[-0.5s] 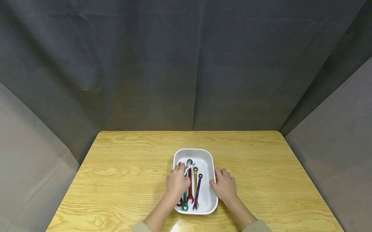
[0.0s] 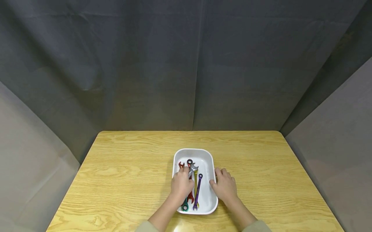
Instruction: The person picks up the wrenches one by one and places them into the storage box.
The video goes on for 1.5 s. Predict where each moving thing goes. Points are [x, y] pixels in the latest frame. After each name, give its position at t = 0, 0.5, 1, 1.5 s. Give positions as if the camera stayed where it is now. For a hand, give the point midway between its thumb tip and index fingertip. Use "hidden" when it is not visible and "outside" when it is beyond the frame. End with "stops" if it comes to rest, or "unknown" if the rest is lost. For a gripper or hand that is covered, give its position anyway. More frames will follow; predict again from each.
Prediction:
silver wrench: [190, 175] [194, 177] [197, 180] [199, 180]
left hand: [194, 173] [198, 175] [201, 178] [204, 179]

